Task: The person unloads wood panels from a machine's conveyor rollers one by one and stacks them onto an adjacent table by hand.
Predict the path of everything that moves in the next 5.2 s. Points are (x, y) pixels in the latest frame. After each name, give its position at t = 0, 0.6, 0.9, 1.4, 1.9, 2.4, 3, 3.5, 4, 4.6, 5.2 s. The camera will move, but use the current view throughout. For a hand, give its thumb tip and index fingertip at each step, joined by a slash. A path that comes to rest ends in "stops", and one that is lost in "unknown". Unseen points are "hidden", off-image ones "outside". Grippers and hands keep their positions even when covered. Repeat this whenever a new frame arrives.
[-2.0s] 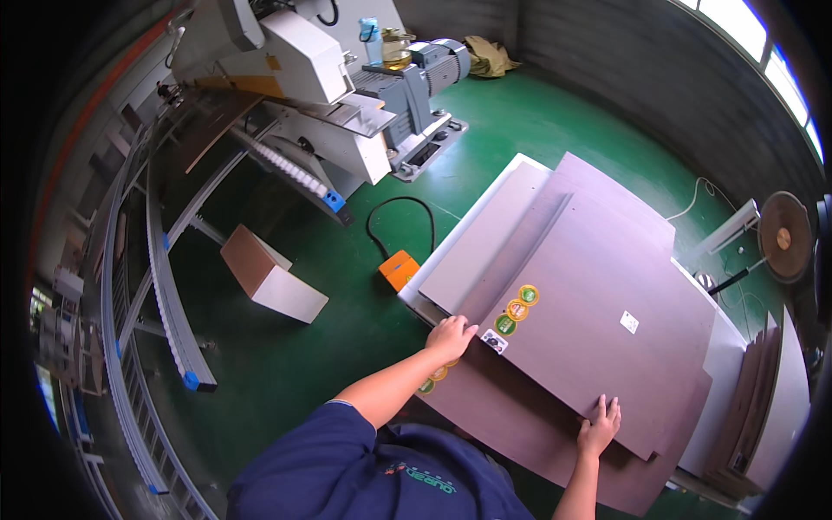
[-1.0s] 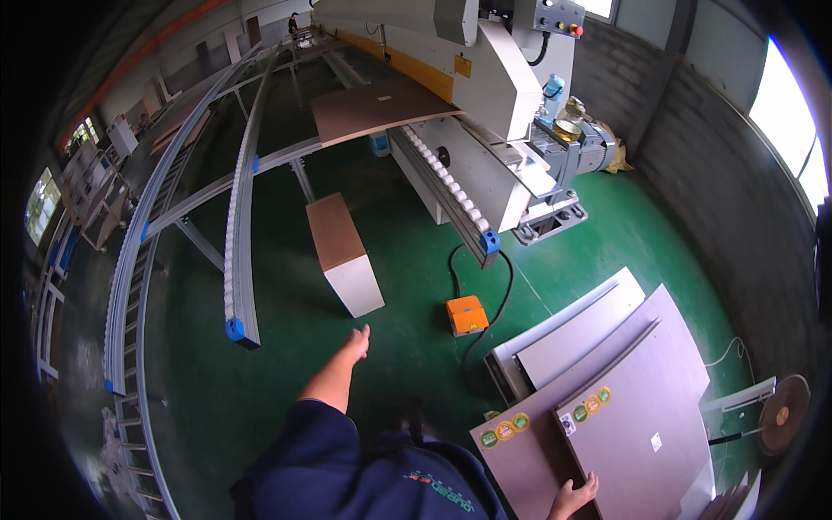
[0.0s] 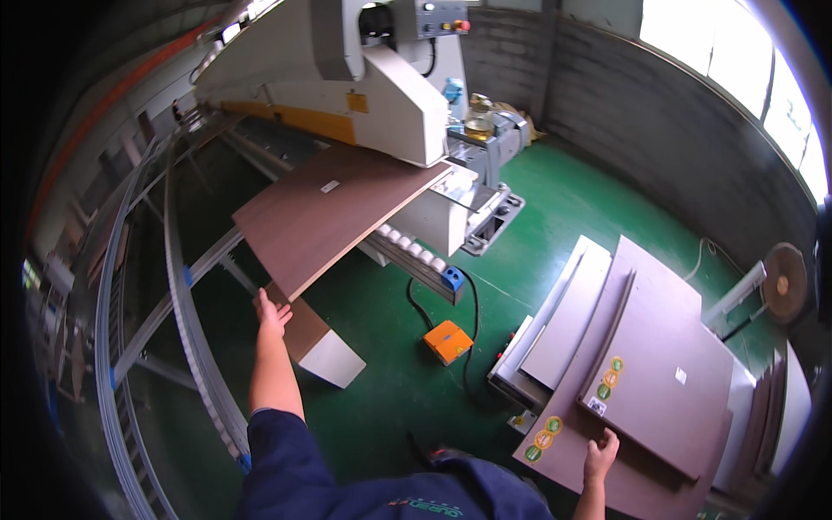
brown wood panel with white label: (330, 190) (376, 217) (406, 236) (436, 287) (485, 335) (638, 346) (698, 410) (704, 386) (688, 379) stops
right hand: (593, 443)/(606, 431) (531, 393)/(535, 379) (519, 335)/(516, 329) (550, 323)/(535, 315) (544, 400)/(539, 387) (609, 457)/(611, 431) (638, 510)/(649, 496) (659, 477)/(661, 467) (667, 468)/(659, 469) (671, 458)/(661, 463) (672, 461)/(664, 462)

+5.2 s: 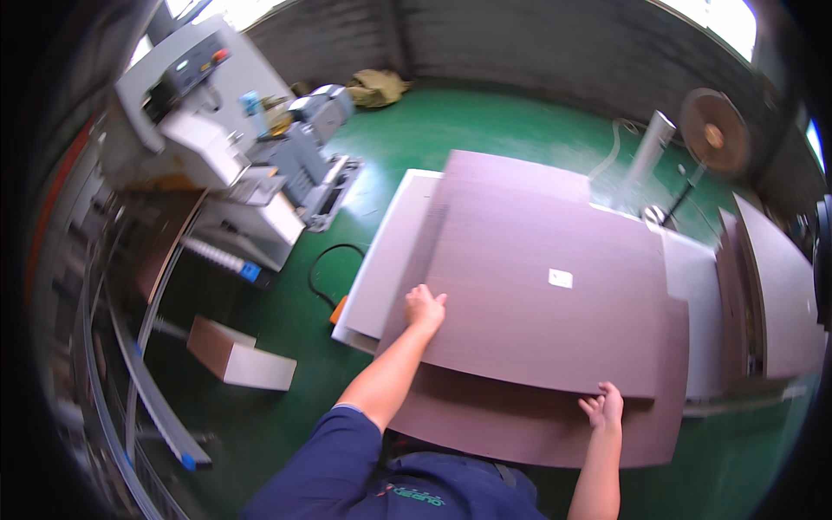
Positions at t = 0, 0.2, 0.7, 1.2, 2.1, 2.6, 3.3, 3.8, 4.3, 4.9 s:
brown wood panel with white label: (164, 234) (164, 234) (164, 234) (164, 234) (184, 270) (194, 285) (207, 299) (419, 308) (556, 320) (549, 279)
left hand: (444, 298)/(426, 293) (449, 295)/(430, 291) (299, 395)/(312, 403) (181, 359)/(195, 365) (219, 355)/(228, 356) (218, 387)/(233, 384) (193, 376)/(209, 377) (295, 283)/(310, 292) (390, 278)/(395, 293) (420, 291)/(397, 282)
right hand: (602, 386)/(598, 386) (601, 383)/(597, 385) (544, 394)/(543, 392) (453, 363)/(454, 358) (316, 298)/(320, 295) (325, 274)/(317, 275) (351, 386)/(351, 359) (483, 448)/(481, 430) (545, 452)/(549, 432) (574, 426)/(576, 422)

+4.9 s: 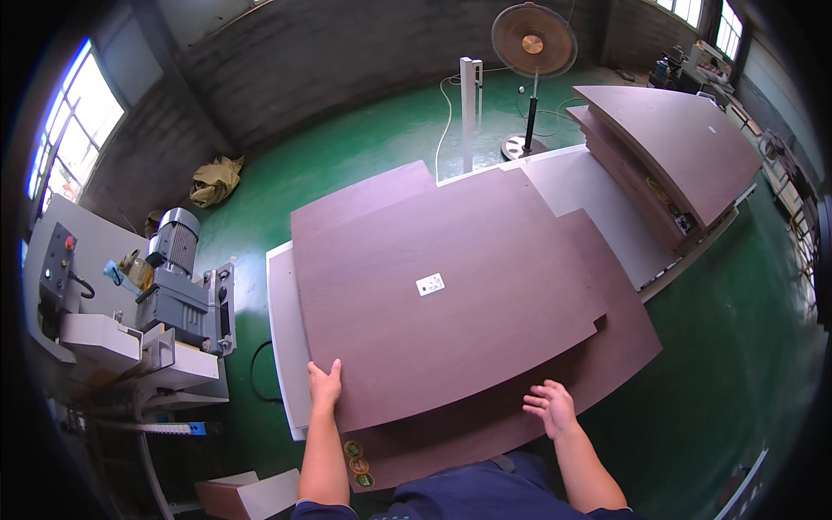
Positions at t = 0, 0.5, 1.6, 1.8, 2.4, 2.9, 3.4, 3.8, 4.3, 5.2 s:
left hand: (335, 361)/(314, 364) (350, 348)/(325, 352) outside (385, 511)/(390, 509) outside (345, 511)/(351, 513) outside outside outside outside
right hand: (543, 388)/(545, 380) (541, 348)/(552, 347) (458, 399)/(458, 389) (432, 407)/(431, 395) (392, 437)/(391, 428) (386, 443)/(384, 429) (379, 451)/(378, 431) (387, 456)/(381, 436) (383, 453)/(381, 437) (381, 450)/(381, 437)

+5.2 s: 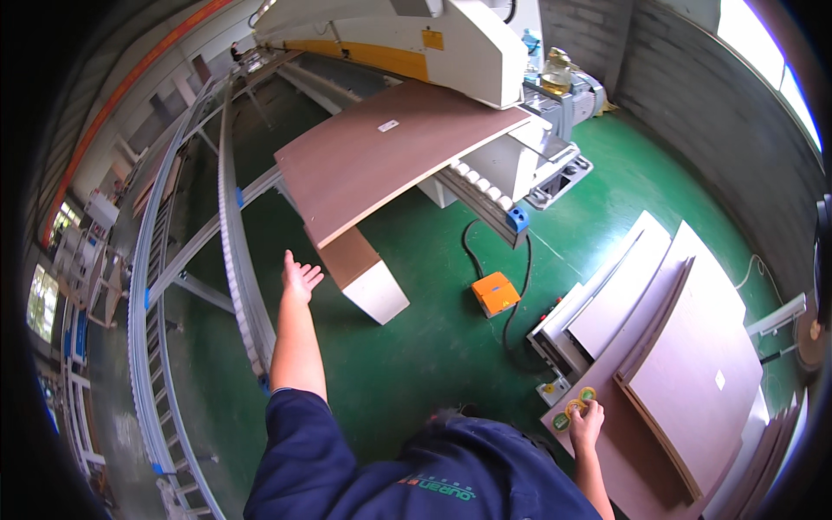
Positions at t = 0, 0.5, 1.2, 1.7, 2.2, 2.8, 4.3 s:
brown wood panel with drilled holes: (387, 129) (435, 142) (509, 190) (601, 262) (715, 338) (732, 404) (730, 373)
left hand: (287, 250)/(297, 265) (317, 248)/(320, 246) (351, 297)/(367, 297) (346, 305)/(347, 310) (408, 293)/(416, 299) (606, 283)/(599, 296) (649, 306)/(629, 289)
right hand: (576, 411)/(587, 404) (544, 356)/(550, 347) (564, 276)/(549, 271) (597, 339)/(591, 327) (625, 438)/(634, 413) (630, 497)/(640, 482) (673, 465)/(670, 477)

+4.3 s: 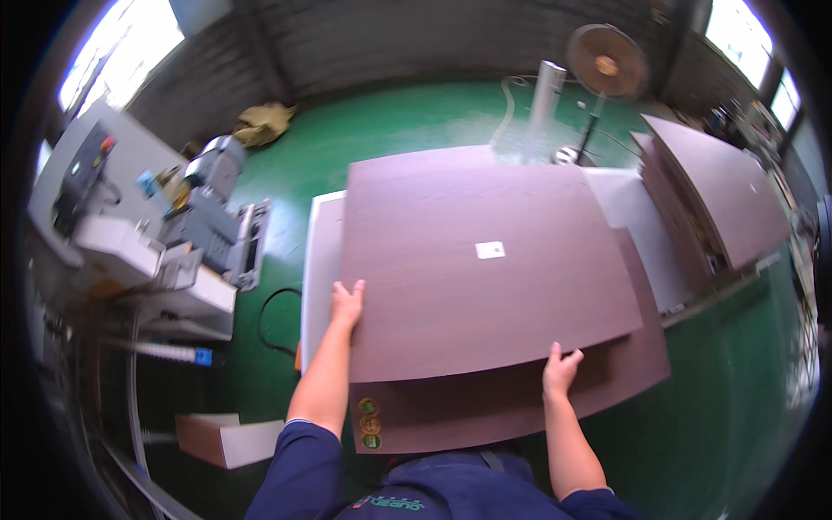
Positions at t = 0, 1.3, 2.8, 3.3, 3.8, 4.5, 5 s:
brown wood panel with drilled holes: (66, 368) (66, 368) (121, 366) (142, 359) (147, 377) (178, 381) (235, 387)
left hand: (363, 281)/(340, 284) (322, 444)/(332, 451) (155, 455)/(168, 457) (174, 448)/(183, 443) (200, 473)/(210, 468) (198, 477)/(209, 477) (208, 477)/(226, 476)
right hand: (559, 347)/(574, 351) (421, 408)/(421, 401) (405, 421)/(406, 415) (305, 419)/(307, 413) (239, 365)/(243, 364) (267, 379)/(263, 384) (345, 448)/(335, 432)

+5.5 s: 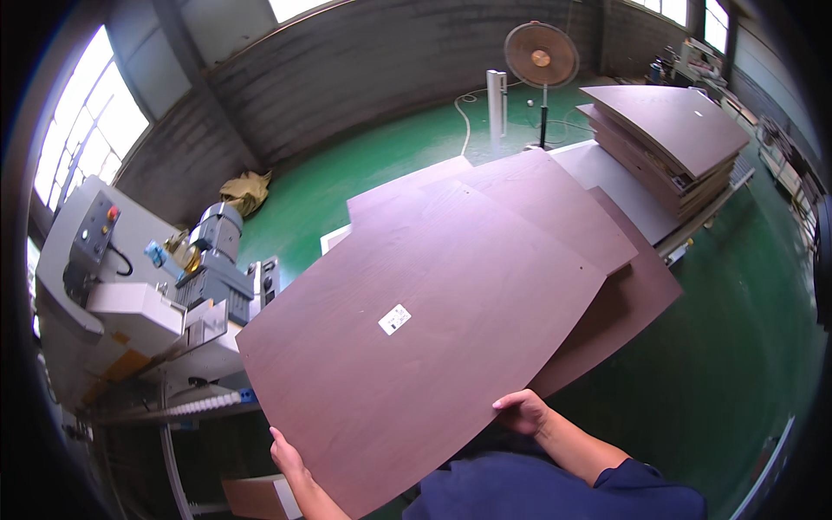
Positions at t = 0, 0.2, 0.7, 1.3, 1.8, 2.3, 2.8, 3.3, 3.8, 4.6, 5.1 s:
brown wood panel with drilled holes: (395, 320) (439, 299) (472, 273) (488, 234) (489, 224) stops
left hand: (269, 427)/(286, 425) (286, 384)/(302, 387) (346, 333)/(342, 344) (377, 299)/(351, 305) (376, 293)/(354, 303) (379, 292)/(365, 312) (387, 283)/(372, 298) (384, 335)/(380, 343) (448, 483)/(451, 492) (433, 499)/(437, 502) (423, 485)/(425, 486)
right hand: (498, 403)/(492, 401) (521, 392)/(512, 389) (548, 361)/(540, 361) (583, 283)/(598, 295) (612, 253)/(622, 260) (617, 239)/(633, 233) (620, 237)/(638, 235) (586, 267)/(597, 251) (487, 330)/(487, 307) (460, 409)/(457, 393) (463, 420)/(456, 407)

